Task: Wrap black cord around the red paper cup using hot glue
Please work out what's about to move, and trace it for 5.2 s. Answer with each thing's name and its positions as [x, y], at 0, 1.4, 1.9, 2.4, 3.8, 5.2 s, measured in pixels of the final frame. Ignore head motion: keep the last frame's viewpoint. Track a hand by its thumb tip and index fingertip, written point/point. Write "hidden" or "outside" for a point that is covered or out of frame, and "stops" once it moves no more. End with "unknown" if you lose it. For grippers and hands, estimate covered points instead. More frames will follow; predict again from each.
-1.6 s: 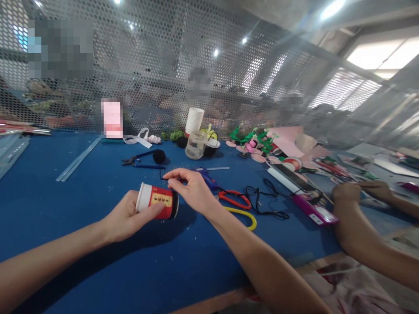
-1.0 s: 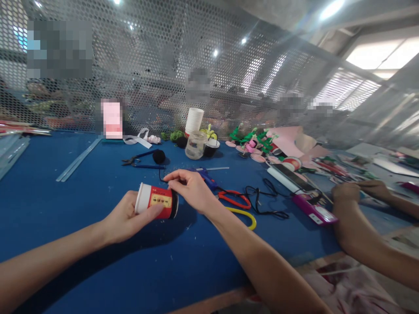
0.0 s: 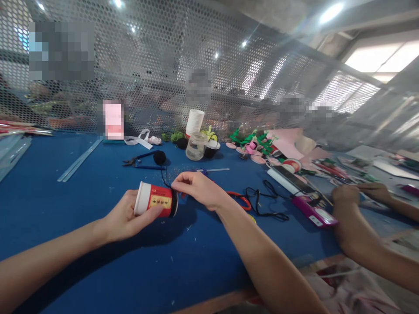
red paper cup: [156, 201] [152, 191] [151, 194] [157, 194] [153, 198] [146, 193]
blue hot glue gun: [203, 174] [203, 174] [203, 174] [203, 174] [198, 175] [185, 194]
black cord: [169, 186] [168, 187] [167, 187] [172, 189] [154, 179] [150, 177]
left hand: [161, 209]/[153, 219] [160, 195]/[161, 200] [160, 188]/[159, 198] [166, 203]/[170, 200] [160, 194]/[158, 203] [157, 187]/[150, 197]
right hand: [172, 184]/[173, 189] [168, 187]/[172, 195] [164, 202]/[172, 198] [172, 183]/[176, 192] [202, 183]/[203, 180] [183, 204]/[187, 209]

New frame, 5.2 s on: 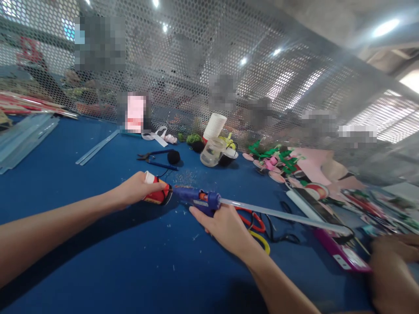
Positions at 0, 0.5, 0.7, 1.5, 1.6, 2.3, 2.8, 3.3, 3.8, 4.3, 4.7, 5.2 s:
blue hot glue gun: [198, 199] [199, 201] [199, 202] [197, 205] [197, 206] [195, 210] [197, 207] [200, 200] [200, 198] [200, 197] [199, 195] [201, 201]
left hand: [169, 185]/[160, 194] [169, 185]/[159, 194] [169, 185]/[158, 194] [168, 185]/[159, 193] [169, 184]/[160, 193] [168, 184]/[162, 192] [169, 185]/[157, 195] [171, 187]/[153, 197] stops
right hand: [194, 208]/[196, 214] [194, 213]/[194, 219] [196, 212]/[194, 216] [198, 212]/[199, 220] [199, 213]/[196, 218] [199, 216]/[195, 219] [204, 214]/[196, 217] [200, 210]/[198, 210] [201, 208]/[202, 218] [199, 205]/[205, 219] [199, 204]/[202, 216] [200, 209]/[205, 221]

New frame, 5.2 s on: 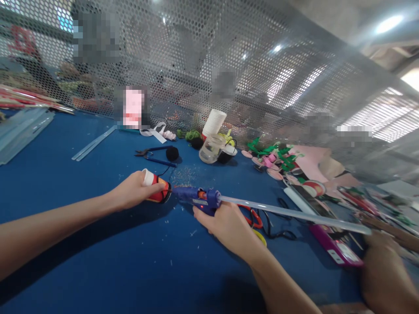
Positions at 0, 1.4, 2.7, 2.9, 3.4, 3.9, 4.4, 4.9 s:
red paper cup: [156, 188] [157, 188] [156, 187] [156, 187] [155, 187] [157, 188] [161, 191] [164, 196]
blue hot glue gun: [199, 197] [197, 190] [196, 202] [195, 203] [198, 195] [196, 187] [216, 168] [239, 192]
black cord: [163, 173] [163, 174] [161, 172] [161, 172] [161, 173] [163, 173] [167, 176] [170, 182]
left hand: [168, 185]/[151, 194] [168, 188]/[150, 194] [166, 184]/[152, 193] [166, 183]/[152, 193] [169, 185]/[151, 193] [167, 189]/[149, 193] [169, 193]/[153, 202] [171, 202]/[159, 210]
right hand: [197, 206]/[203, 217] [196, 199]/[204, 210] [199, 209]/[201, 220] [199, 210]/[201, 221] [198, 203]/[203, 213] [194, 196]/[198, 206] [212, 174]/[213, 182] [171, 177]/[172, 188]

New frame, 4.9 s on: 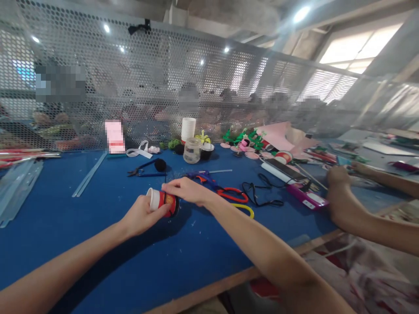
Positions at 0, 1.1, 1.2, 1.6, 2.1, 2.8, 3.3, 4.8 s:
black cord: [164, 190] [178, 189] [179, 189] [180, 189] [178, 189] [175, 188] [174, 188] [161, 186]
left hand: [170, 206]/[162, 216] [171, 199]/[168, 205] [171, 200]/[168, 205] [172, 199]/[169, 205] [175, 204]/[168, 211] [171, 206]/[163, 215] [171, 206]/[166, 211] [172, 201]/[168, 207]
right hand: [164, 186]/[168, 195] [177, 174]/[181, 179] [178, 174]/[181, 179] [178, 175]/[183, 180] [175, 178]/[179, 183] [172, 184]/[176, 187] [172, 186]/[175, 190] [173, 195]/[159, 196]

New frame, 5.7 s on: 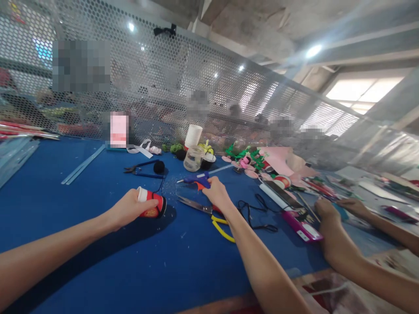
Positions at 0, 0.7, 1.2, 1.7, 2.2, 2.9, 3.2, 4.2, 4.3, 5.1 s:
blue hot glue gun: [198, 181] [186, 199] [186, 202] [186, 202] [186, 204] [185, 207] [185, 207] [184, 209] [184, 209] [187, 204]
right hand: [204, 189]/[205, 181] [182, 209]/[186, 216] [182, 211]/[195, 224] [183, 211]/[195, 224] [184, 214]/[194, 225] [184, 216]/[193, 225] [185, 216]/[194, 226] [187, 216]/[192, 225] [187, 217]/[193, 226] [186, 213]/[195, 224]

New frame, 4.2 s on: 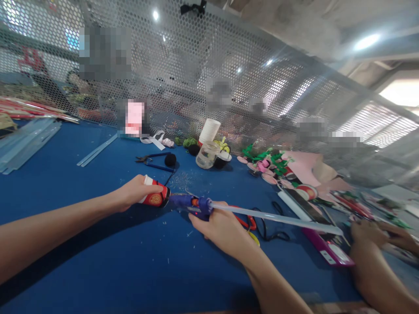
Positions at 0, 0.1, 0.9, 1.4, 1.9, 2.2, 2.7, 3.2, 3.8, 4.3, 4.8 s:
blue hot glue gun: [192, 204] [193, 205] [196, 199] [196, 198] [197, 198] [197, 197] [197, 195] stops
left hand: [166, 189]/[159, 194] [165, 190]/[159, 195] [168, 192]/[159, 198] [167, 191]/[156, 197] [166, 192]/[155, 198] [166, 193]/[153, 199] [167, 196]/[155, 201] [167, 196]/[155, 202] [166, 196]/[154, 201] [168, 194]/[152, 200] [165, 195]/[150, 199]
right hand: [195, 212]/[199, 223] [195, 213]/[201, 224] [195, 209]/[203, 222] [194, 209]/[204, 221] [194, 209]/[204, 220] [194, 209]/[204, 220] [195, 207]/[202, 219] [194, 204]/[200, 215] [195, 206]/[200, 215] [197, 208]/[202, 216] [196, 206]/[203, 214]

